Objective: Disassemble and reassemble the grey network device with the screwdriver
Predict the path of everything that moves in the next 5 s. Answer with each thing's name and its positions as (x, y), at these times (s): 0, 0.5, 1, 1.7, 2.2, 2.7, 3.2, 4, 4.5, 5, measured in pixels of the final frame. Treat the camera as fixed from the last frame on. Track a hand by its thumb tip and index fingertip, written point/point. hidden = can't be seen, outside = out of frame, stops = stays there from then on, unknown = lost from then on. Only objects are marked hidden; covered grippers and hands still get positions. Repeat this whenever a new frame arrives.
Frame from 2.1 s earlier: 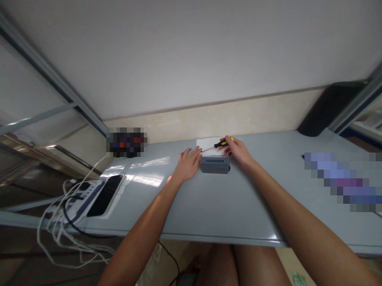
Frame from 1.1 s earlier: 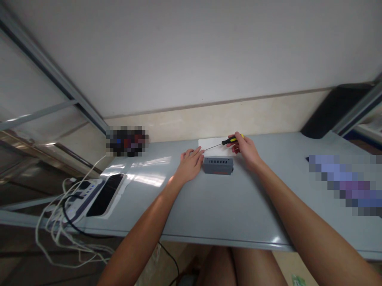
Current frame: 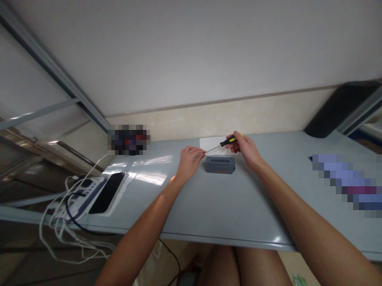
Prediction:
grey network device: (220, 165) (220, 165) (220, 165) (220, 165) (220, 165) (222, 164) (222, 165) (213, 160) stops
black and yellow screwdriver: (224, 143) (233, 138) (231, 141) (230, 141) (223, 142) (222, 145) (223, 143) (240, 139) stops
left hand: (204, 154)/(206, 153) (200, 149)/(201, 146) (204, 157)/(207, 157) (204, 156)/(209, 160) (195, 155)/(205, 154) (213, 164)/(218, 152) (215, 165)/(223, 156) (212, 161)/(218, 155) (214, 160)/(219, 153) (215, 160)/(219, 153)
right hand: (232, 128)/(225, 139) (244, 121)/(235, 133) (241, 119)/(232, 134) (240, 120)/(233, 135) (230, 131)/(226, 138) (227, 135)/(223, 141) (230, 132)/(226, 139) (252, 119)/(245, 132) (250, 123)/(244, 134) (247, 126)/(242, 135)

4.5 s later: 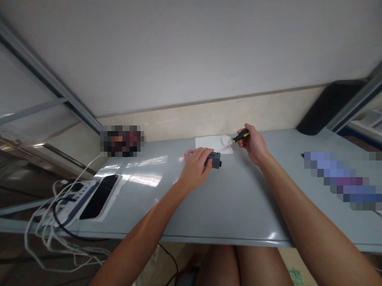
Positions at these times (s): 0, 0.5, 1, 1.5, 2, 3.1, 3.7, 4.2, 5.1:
grey network device: (209, 159) (209, 159) (209, 159) (210, 159) (212, 160) (211, 160) (211, 160) (210, 161) (217, 162)
black and yellow screwdriver: (236, 139) (235, 140) (235, 140) (236, 140) (239, 138) (241, 138) (241, 137) (243, 136) (244, 136)
left hand: (210, 160)/(214, 152) (211, 160)/(214, 152) (211, 159)/(215, 153) (210, 160)/(218, 154) (212, 162)/(220, 154) (213, 162)/(219, 155) (212, 162)/(219, 156) (201, 162)/(204, 157) (205, 157)/(206, 156)
right hand: (244, 122)/(239, 133) (242, 125)/(237, 134) (243, 127)/(237, 135) (245, 128)/(238, 134) (250, 126)/(243, 132) (251, 126)/(245, 131) (251, 124)/(245, 131) (252, 124)/(246, 130) (254, 123)/(248, 130)

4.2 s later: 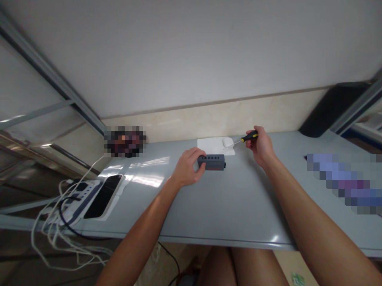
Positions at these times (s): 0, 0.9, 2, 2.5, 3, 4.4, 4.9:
black and yellow screwdriver: (245, 138) (246, 137) (240, 153) (237, 154) (236, 155) (236, 155) (231, 158)
left hand: (203, 163)/(206, 158) (207, 158)/(208, 157) (212, 163)/(214, 157) (211, 162)/(214, 156) (209, 160)/(214, 157) stops
right hand: (254, 126)/(248, 132) (256, 125)/(250, 132) (232, 144)/(237, 155) (228, 148)/(233, 158) (227, 147)/(233, 157) (229, 145)/(234, 156) (229, 143)/(229, 155)

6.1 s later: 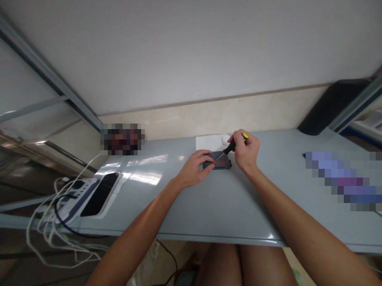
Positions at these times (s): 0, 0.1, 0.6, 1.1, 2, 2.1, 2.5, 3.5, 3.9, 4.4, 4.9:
black and yellow screwdriver: (229, 149) (230, 148) (231, 146) (226, 151) (229, 146) (231, 145) (237, 142) (241, 140) stops
left hand: (213, 165)/(215, 164) (213, 165)/(215, 164) (210, 161)/(210, 163) (209, 158)/(207, 160) (212, 162)/(210, 164) (211, 161)/(210, 163) (206, 157)/(206, 160) (204, 143)/(204, 145) (204, 145)/(204, 146) (206, 151)/(206, 155) (209, 164)/(212, 157)
right hand: (234, 134)/(229, 145) (234, 133)/(230, 144) (239, 129)/(233, 140) (228, 135)/(225, 146) (235, 130)/(230, 140) (239, 128)/(233, 138) (246, 127)/(239, 136) (253, 125)/(244, 134) stops

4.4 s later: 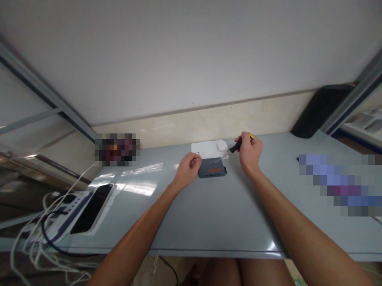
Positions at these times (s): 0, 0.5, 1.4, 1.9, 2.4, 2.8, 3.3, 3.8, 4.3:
grey network device: (212, 168) (212, 171) (205, 182) (203, 183) (202, 188) (202, 188) (203, 181) (201, 177) (211, 180)
black and yellow screwdriver: (234, 149) (235, 148) (232, 149) (229, 154) (218, 166) (219, 167) (226, 153) (219, 150) (219, 149)
left hand: (200, 159)/(201, 162) (204, 172)/(207, 164) (203, 167)/(206, 164) (202, 166)/(205, 166) (193, 165)/(201, 166) (198, 170)/(205, 170) (197, 164)/(203, 167) (190, 163)/(195, 164) (198, 167)/(201, 163)
right hand: (243, 133)/(236, 142) (244, 133)/(237, 141) (240, 133)/(234, 142) (229, 140)/(227, 148) (214, 151)/(215, 160) (214, 152)/(215, 161) (229, 139)/(226, 147) (222, 138)/(219, 146) (224, 135)/(220, 144)

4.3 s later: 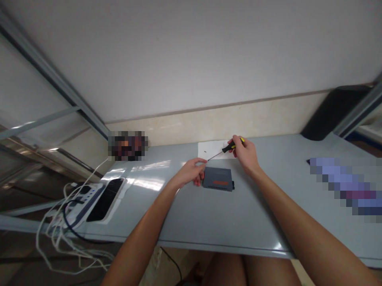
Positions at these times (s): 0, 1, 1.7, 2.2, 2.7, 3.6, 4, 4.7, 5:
grey network device: (218, 179) (219, 179) (219, 179) (219, 179) (219, 179) (219, 179) (219, 179) (223, 177) (225, 175)
black and yellow screwdriver: (227, 149) (227, 149) (234, 145) (235, 146) (234, 148) (233, 148) (235, 146) (252, 149) (242, 162)
left hand: (205, 166)/(207, 162) (209, 163)/(209, 170) (198, 157)/(199, 163) (207, 152)/(207, 154) (207, 154)/(208, 155) (207, 154)/(208, 155) (209, 152)/(209, 155) (224, 190)/(234, 170) (226, 188)/(233, 169)
right hand: (232, 135)/(227, 144) (233, 133)/(229, 143) (243, 131)/(237, 139) (243, 132)/(237, 140) (240, 135)/(235, 142) (240, 133)/(235, 142) (242, 131)/(237, 140) (255, 133)/(252, 142) (230, 148)/(240, 156)

